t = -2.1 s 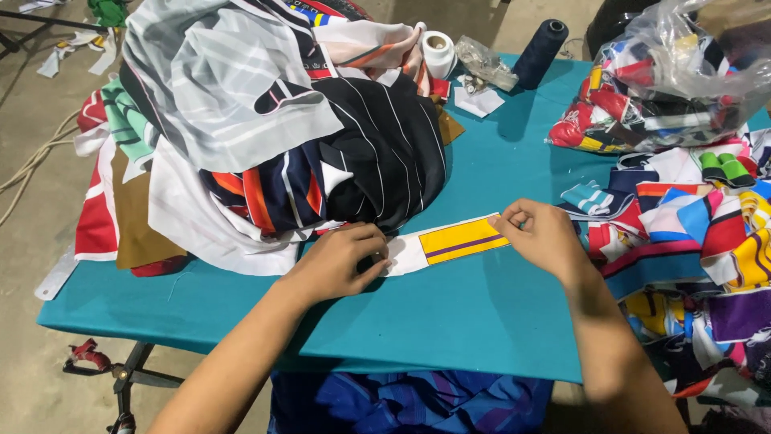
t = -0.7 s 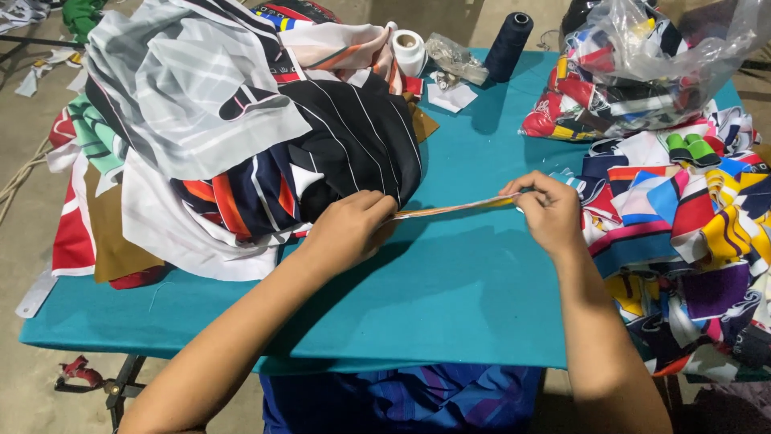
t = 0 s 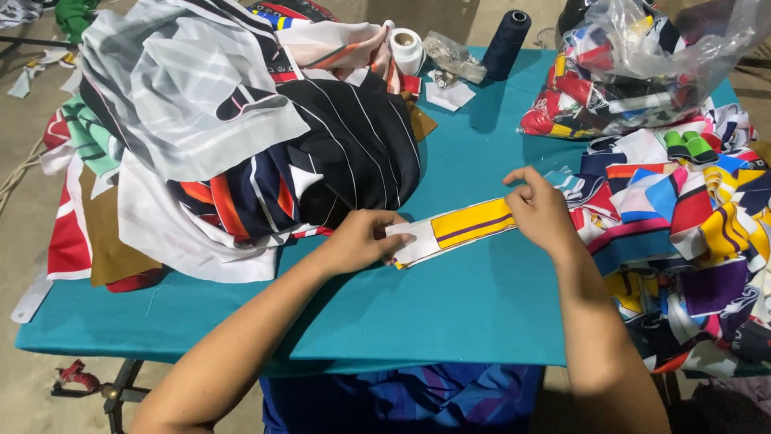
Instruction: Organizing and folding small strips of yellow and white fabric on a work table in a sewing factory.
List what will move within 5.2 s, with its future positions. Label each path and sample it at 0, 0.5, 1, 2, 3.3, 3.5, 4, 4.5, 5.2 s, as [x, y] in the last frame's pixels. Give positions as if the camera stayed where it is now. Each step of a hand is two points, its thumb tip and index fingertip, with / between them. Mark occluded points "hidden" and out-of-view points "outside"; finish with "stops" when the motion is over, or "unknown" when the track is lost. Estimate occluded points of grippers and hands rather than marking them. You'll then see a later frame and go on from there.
yellow and white fabric strip with purple stripe: [455, 229] [451, 231] [450, 231] [457, 233] [421, 249] [421, 251] [423, 238] stops
left hand: [409, 242]/[414, 233] [411, 260]/[414, 229] [400, 251]/[404, 243] [398, 263]/[401, 260] [404, 259]/[405, 240] [404, 258]/[411, 231] [400, 245]/[403, 237] [402, 244]/[407, 233] [403, 234]/[409, 226]
right hand: [516, 203]/[505, 188] [509, 210]/[500, 196] [508, 211]/[505, 209] [519, 200]/[511, 196] [439, 234]/[442, 216] [437, 241]/[436, 233] [435, 241]/[427, 221] [423, 239]/[418, 221] [424, 240]/[421, 233]

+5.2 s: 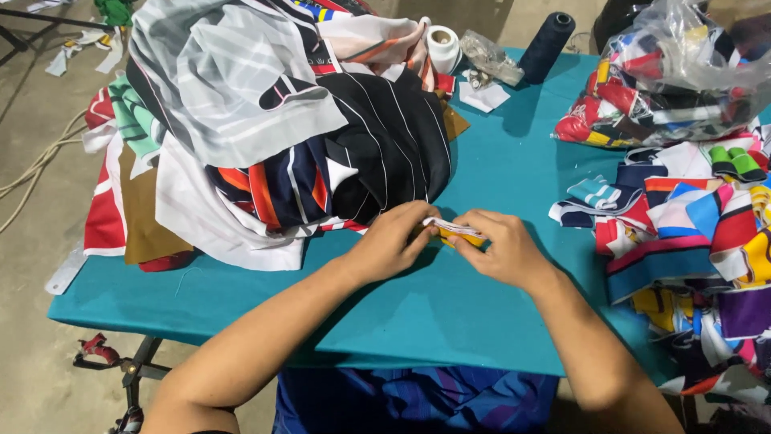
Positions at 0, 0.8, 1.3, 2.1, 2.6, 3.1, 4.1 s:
yellow and white fabric strip with purple stripe: [455, 233] [457, 236] [455, 235] [443, 256] [450, 233] [443, 240] [440, 247]
left hand: [434, 233]/[441, 224] [435, 235]/[439, 228] [432, 234]/[435, 229] [436, 248]/[441, 238] [448, 234]/[440, 230] [438, 230]/[433, 226] [435, 237]/[440, 231]
right hand: [454, 239]/[451, 233] [454, 234]/[449, 232] [456, 230]/[456, 231] [446, 252]/[454, 259] [456, 220]/[441, 227] [447, 233]/[436, 227] [448, 237]/[442, 221]

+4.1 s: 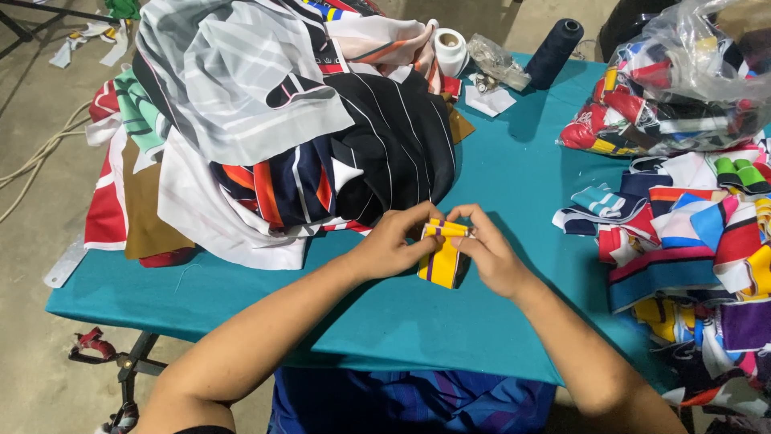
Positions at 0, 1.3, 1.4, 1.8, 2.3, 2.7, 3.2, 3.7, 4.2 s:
yellow and white fabric strip with purple stripe: [443, 251] [445, 239] [445, 238] [446, 238] [441, 235] [442, 239] [447, 243] [444, 243] [445, 236]
left hand: [439, 240]/[444, 234] [432, 226]/[446, 220] [436, 224]/[446, 219] [443, 226]/[444, 226] [435, 217]/[439, 214] [436, 231]/[441, 223] [433, 221]/[444, 227] [440, 232]/[439, 214] [437, 225]/[443, 218]
right hand: [451, 241]/[445, 224] [460, 230]/[450, 219] [459, 229]/[448, 221] [454, 234]/[455, 218] [452, 229]/[446, 225] [453, 236]/[449, 226] [470, 235]/[455, 227] [453, 234]/[449, 220] [450, 235]/[449, 219]

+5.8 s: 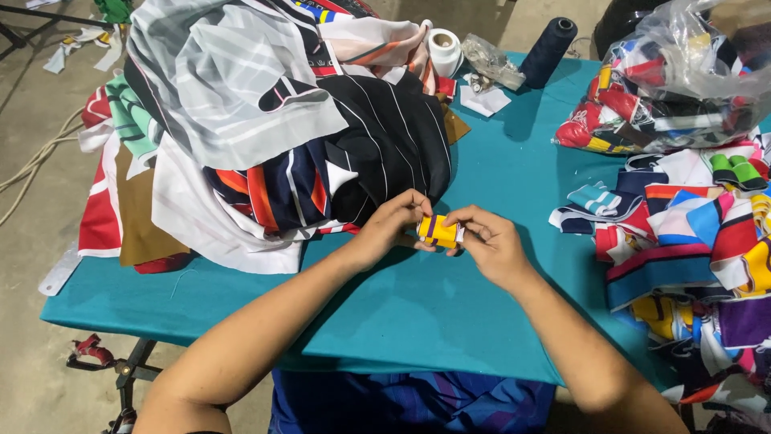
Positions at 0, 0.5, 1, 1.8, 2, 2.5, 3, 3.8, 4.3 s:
yellow and white fabric strip with purple stripe: [440, 231] [448, 224] [449, 236] [447, 221] [444, 219] [436, 237] [437, 238] [473, 214] [483, 217]
left hand: [429, 219]/[439, 215] [432, 237]/[434, 212] [430, 234]/[436, 211] [440, 233]/[443, 222] [435, 227]/[434, 223] [428, 237]/[422, 238] [430, 239]/[424, 238] [463, 224]/[465, 220] [476, 225]/[477, 206]
right hand: [458, 233]/[445, 223] [448, 233]/[448, 220] [458, 240]/[448, 229] [455, 229]/[445, 218] [449, 228]/[443, 211] [536, 221]/[549, 192] [476, 209]/[504, 242] [476, 218]/[473, 203] [474, 220]/[495, 217]

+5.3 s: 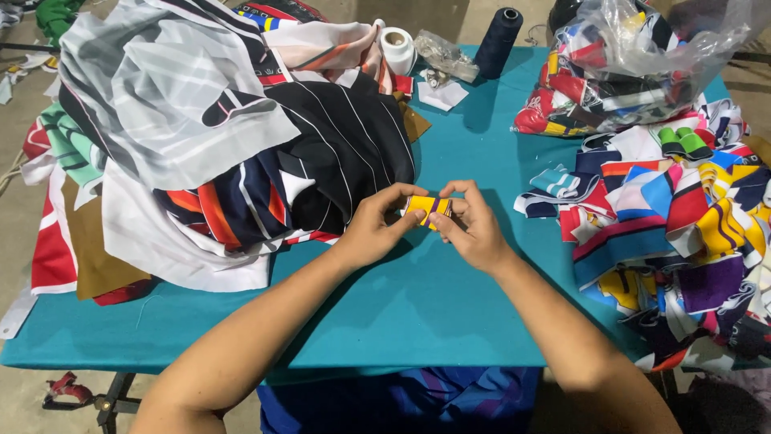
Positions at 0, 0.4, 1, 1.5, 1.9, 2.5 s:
yellow and white fabric strip with purple stripe: [428, 210] [429, 207] [666, 29] hidden hidden hidden
navy and white fabric strip: [548, 205] [548, 205] [548, 205] [548, 205] [548, 205] [578, 190]
left hand: [424, 213]/[429, 194] [424, 210]/[425, 195] [419, 206]/[423, 198] [428, 215]/[429, 215] [439, 237]/[437, 236] [547, 210]/[551, 196]
right hand: [434, 216]/[443, 199] [439, 213]/[454, 217] [683, 89]/[655, 87] [503, 270]/[495, 247] [580, 227]/[600, 196] [586, 227]/[593, 218]

